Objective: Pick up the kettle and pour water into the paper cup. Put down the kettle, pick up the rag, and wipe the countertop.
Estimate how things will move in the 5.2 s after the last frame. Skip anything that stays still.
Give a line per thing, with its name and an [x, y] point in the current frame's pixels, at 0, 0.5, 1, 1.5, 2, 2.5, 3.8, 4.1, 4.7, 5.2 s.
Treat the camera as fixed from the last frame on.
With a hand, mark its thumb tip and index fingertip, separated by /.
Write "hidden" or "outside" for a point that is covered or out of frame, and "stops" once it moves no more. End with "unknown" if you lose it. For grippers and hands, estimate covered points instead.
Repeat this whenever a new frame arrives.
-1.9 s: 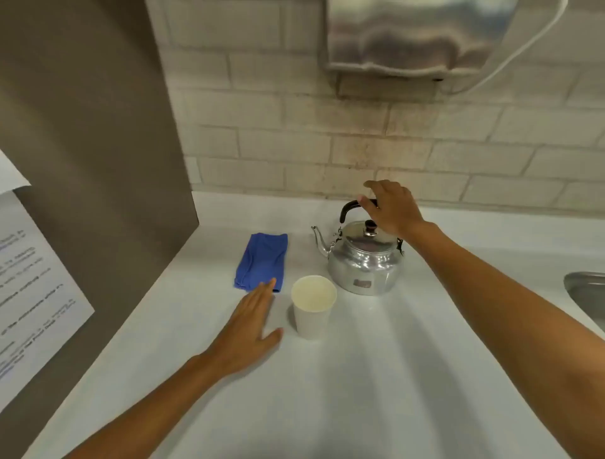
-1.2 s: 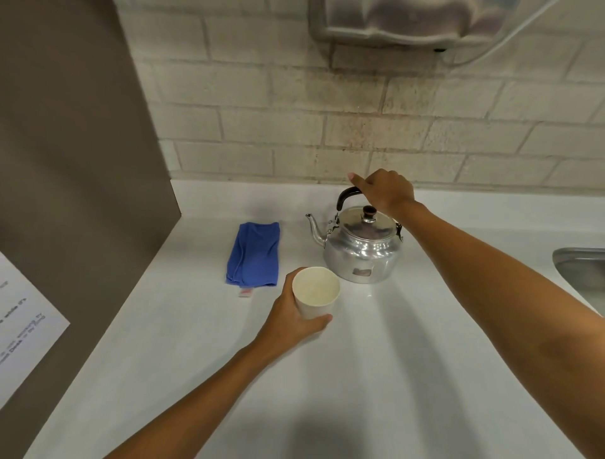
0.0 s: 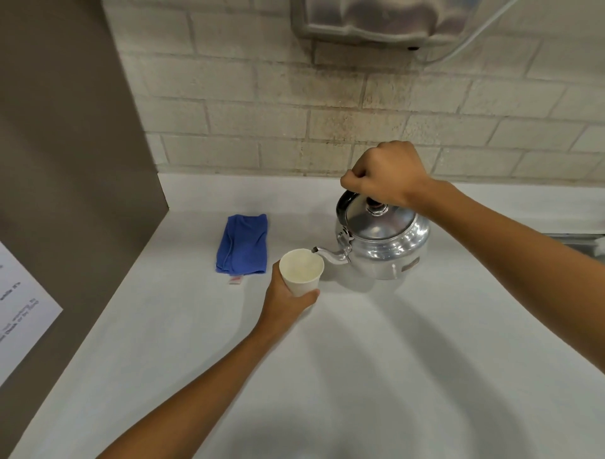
silver kettle with black handle: [382, 237] [382, 227] [387, 220] [393, 214] [397, 211] [395, 211] [396, 211] [391, 217] [366, 232] [344, 228]
right hand: [353, 171]/[381, 181] [340, 170]/[368, 178] [341, 163]/[371, 169] [346, 158]/[373, 164] [346, 153]/[374, 159] [344, 154]/[373, 158] [344, 154]/[371, 159] [347, 160]/[376, 166] [353, 154]/[373, 169] [342, 163]/[354, 173]

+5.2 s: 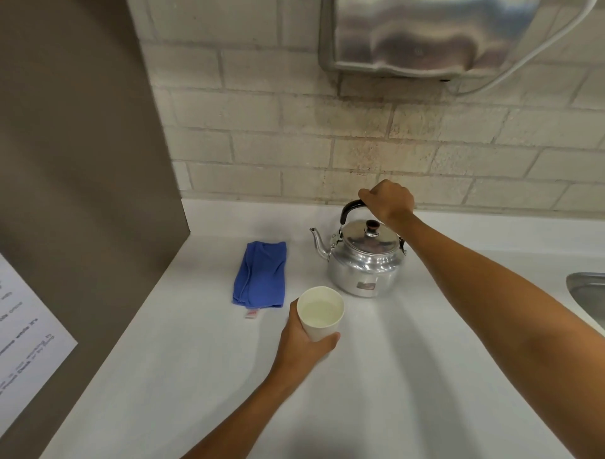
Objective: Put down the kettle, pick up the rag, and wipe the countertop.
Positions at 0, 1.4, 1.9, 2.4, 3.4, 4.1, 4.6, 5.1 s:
blue folded rag: [261, 274] [263, 275] [266, 273] [280, 307] [221, 368] [249, 394] [294, 452] [292, 441]
left hand: [340, 335]/[316, 303] [258, 276]/[260, 254] [290, 271]/[278, 250] [289, 310]/[301, 286] [237, 368]/[236, 331] [280, 393]/[272, 352] [279, 393]/[280, 352] [253, 357]/[249, 325]
right hand: [367, 195]/[379, 206] [351, 339]/[375, 310] [349, 340]/[375, 312] [349, 340]/[374, 312] [350, 341]/[375, 316] [349, 341]/[374, 317] [363, 346]/[376, 327] [258, 427]/[282, 379]

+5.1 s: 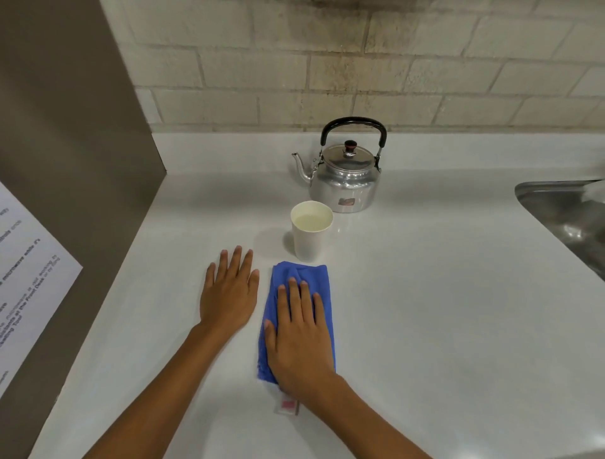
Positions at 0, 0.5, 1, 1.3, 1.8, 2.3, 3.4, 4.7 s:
blue folded rag: [298, 322] [360, 305] [383, 267] [388, 275] [365, 255] [392, 255] [325, 333] [232, 284]
right hand: [268, 315]/[283, 279] [337, 301]/[344, 272] [361, 258]/[363, 232] [376, 275]/[367, 247] [357, 259]/[339, 239] [381, 252]/[374, 227] [333, 291]/[336, 259] [358, 257]/[364, 233]

